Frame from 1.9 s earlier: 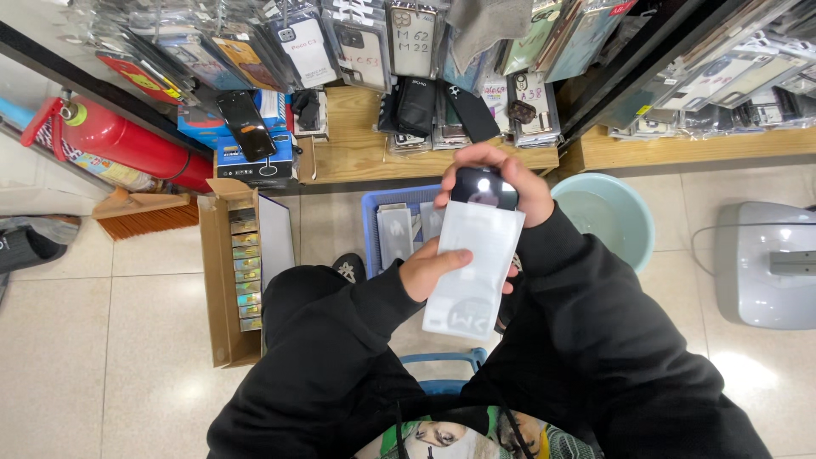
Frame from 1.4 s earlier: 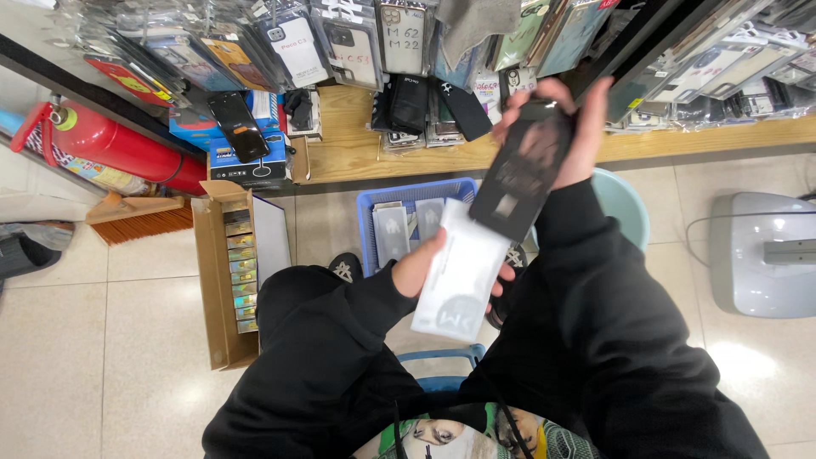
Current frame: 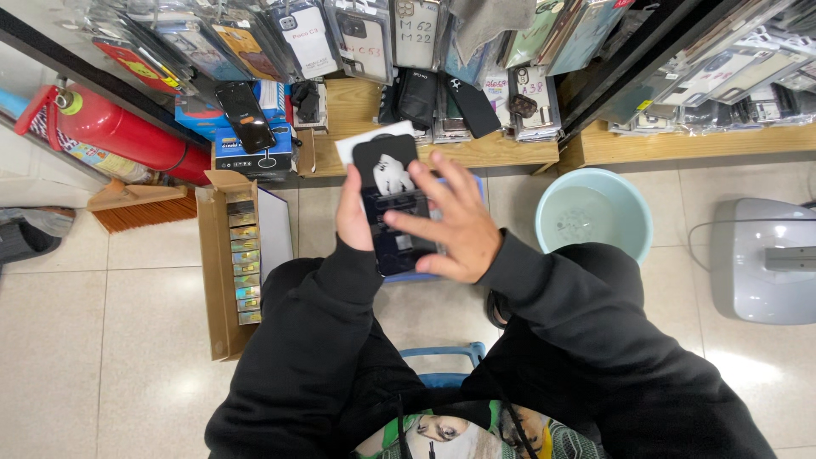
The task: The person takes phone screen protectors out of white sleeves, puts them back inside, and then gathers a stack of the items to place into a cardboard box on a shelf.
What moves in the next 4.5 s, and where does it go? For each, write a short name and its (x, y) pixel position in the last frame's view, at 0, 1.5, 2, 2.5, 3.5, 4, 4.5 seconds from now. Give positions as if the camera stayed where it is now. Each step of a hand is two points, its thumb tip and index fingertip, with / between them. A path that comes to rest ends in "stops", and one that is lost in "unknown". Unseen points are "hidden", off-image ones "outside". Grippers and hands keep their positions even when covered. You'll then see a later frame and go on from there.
black printed screen protector: (393, 204) (409, 217) (427, 229) (397, 209) (420, 225) (384, 197) (349, 183)
white protector sleeve: (363, 143) (380, 158) (399, 168) (357, 157) (380, 170) (338, 151) (307, 142)
left hand: (351, 162)/(415, 154) (358, 171)/(420, 169) (394, 191)/(452, 204) (345, 168)/(421, 164) (383, 187)/(443, 189) (340, 163)/(393, 151) (303, 162)/(352, 135)
right hand: (421, 276)/(387, 221) (415, 282)/(380, 236) (458, 225)/(435, 154) (408, 298)/(373, 252) (458, 225)/(443, 150) (437, 259)/(408, 190) (436, 282)/(398, 219)

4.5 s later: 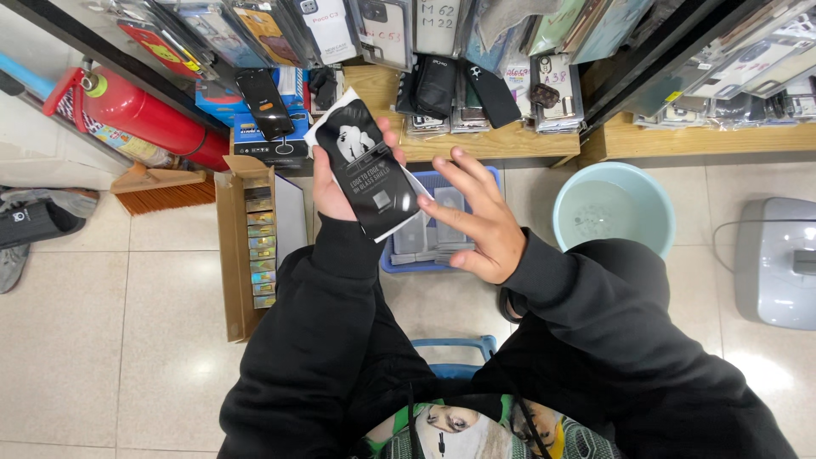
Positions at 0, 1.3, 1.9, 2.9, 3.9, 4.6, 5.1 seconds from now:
black printed screen protector: (367, 168) (388, 173) (448, 208) (529, 181) (547, 151) (516, 211) (504, 215)
white protector sleeve: (326, 125) (367, 193) (424, 210) (417, 183) (435, 174) (446, 185) (452, 192)
left hand: (322, 145)/(372, 119) (319, 136)/(378, 116) (433, 197)/(427, 134) (408, 164)/(415, 155) (432, 176)/(422, 185) (431, 178)/(434, 179) (443, 182)/(441, 187)
right hand: (455, 269)/(417, 204) (443, 291)/(411, 236) (473, 253)/(431, 199) (595, 124)/(525, 94) (627, 112)/(602, 64) (556, 167)/(512, 130) (518, 185)/(494, 144)

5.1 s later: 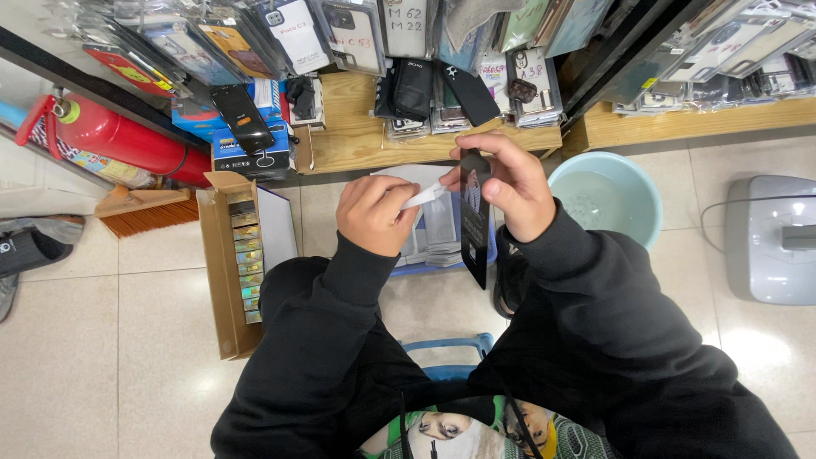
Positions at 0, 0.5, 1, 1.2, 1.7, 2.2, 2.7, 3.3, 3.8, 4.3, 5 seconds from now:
black printed screen protector: (474, 218) (483, 211) (472, 218) (473, 221) (506, 168) (505, 148) (485, 160) (430, 182) hidden hidden hidden
white protector sleeve: (426, 196) (435, 193) (430, 199) (433, 200) (435, 238) (424, 209) (425, 210) (429, 230) (435, 226) (396, 206) (443, 201)
left hand: (416, 187)/(415, 192) (416, 202)/(418, 199) (420, 208)/(421, 203) (422, 210)/(422, 204) (429, 194)/(429, 196) (426, 195)/(427, 191) (437, 196)/(439, 189) (421, 187)/(420, 189) (436, 193)/(427, 190) (327, 131)/(341, 126) (439, 188)/(424, 184)
right hand: (484, 187)/(460, 147) (502, 173)/(475, 132) (478, 188)/(458, 147) (484, 191)/(459, 148) (563, 116)/(532, 89) (575, 106)/(563, 97) (531, 128)/(547, 103) (436, 197)/(428, 166) (436, 194)/(432, 171) (401, 257)/(407, 269) (474, 138)/(467, 150)

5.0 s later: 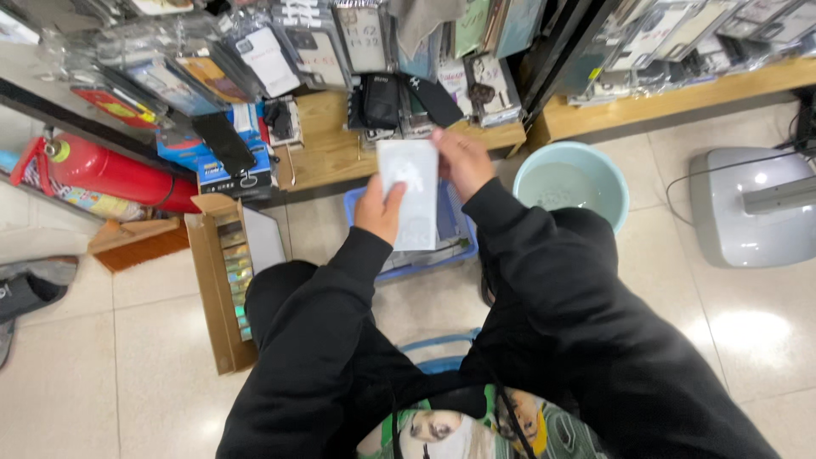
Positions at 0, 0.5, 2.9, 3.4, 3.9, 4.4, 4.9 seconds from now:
white protector sleeve: hidden hidden (419, 217) (420, 199) (396, 111) (379, 176) (377, 191)
left hand: (404, 181)/(391, 181) (357, 213)/(347, 195) unknown
right hand: (430, 132)/(426, 145) (424, 200)/(424, 195) (427, 224)/(438, 223) (428, 204)/(437, 203) (419, 124)/(423, 134) (405, 198)/(401, 195) (396, 225)/(395, 234)

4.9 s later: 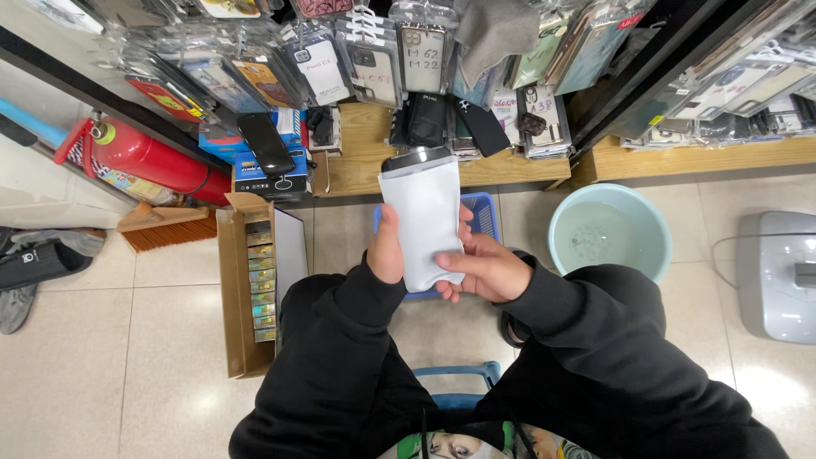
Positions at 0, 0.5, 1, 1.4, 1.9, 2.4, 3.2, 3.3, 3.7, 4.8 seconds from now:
black printed screen protector: (416, 158) (473, 202) (527, 214) (504, 232) (445, 259) (423, 243) (450, 273) (450, 274) (404, 233) (441, 262)
white protector sleeve: (423, 224) (462, 284) (490, 326) (477, 322) (451, 329) (413, 252) (425, 222) (422, 221) (359, 186) (406, 211)
left hand: (374, 205)/(469, 212) (461, 262)/(494, 244) (489, 309)/(539, 297) (455, 241)/(531, 262) (405, 228)/(476, 233) (377, 206)/(442, 197) (419, 240)/(473, 257) (423, 230)/(476, 256) (355, 204)/(430, 195) (411, 243)/(463, 238)
right hand: (437, 260)/(433, 267) (518, 209)/(468, 167) (603, 168)/(519, 146) (570, 159)/(503, 151) (488, 237)/(472, 172) (441, 311)/(410, 251) (481, 270)/(446, 213) (487, 263)/(457, 195) (418, 359)/(379, 318) (471, 261)/(459, 189)

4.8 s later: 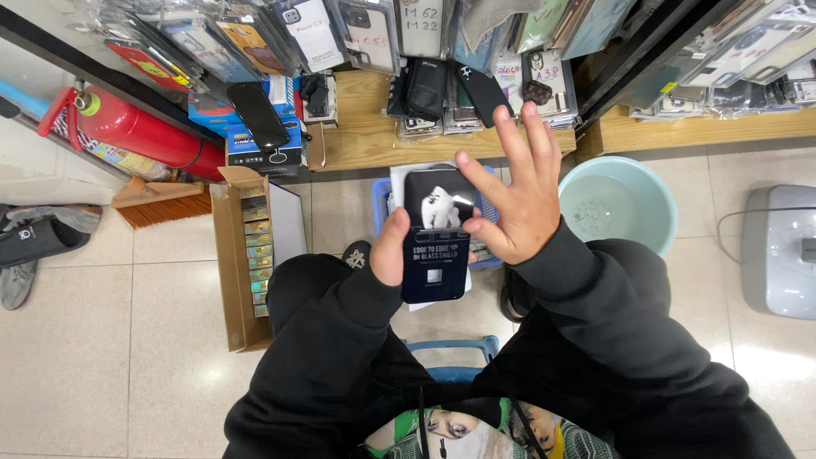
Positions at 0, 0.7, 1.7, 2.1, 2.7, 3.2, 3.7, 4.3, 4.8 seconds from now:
black printed screen protector: (436, 236) (385, 195) (374, 188) (356, 190) (392, 195) (447, 237) (475, 223) (504, 213) (498, 211)
white protector sleeve: (399, 182) (408, 246) (370, 225) (388, 247) (366, 204) (432, 219) (427, 200) (424, 208) (438, 203)
left hand: (404, 216)/(459, 210) (338, 163)/(395, 148) (317, 167)/(374, 142) (302, 172)/(355, 144) (355, 177)/(368, 144) (466, 245)/(444, 162) (443, 211)/(426, 152) (416, 187)/(407, 220) (438, 205)/(433, 212)
right hand: (467, 234)/(454, 158) (446, 298)/(414, 219) (426, 310)/(392, 256) (444, 286)/(415, 223) (433, 323)/(398, 268) (475, 262)/(439, 201) (512, 171)/(477, 135) (559, 150)/(482, 137) (537, 193)/(498, 136)

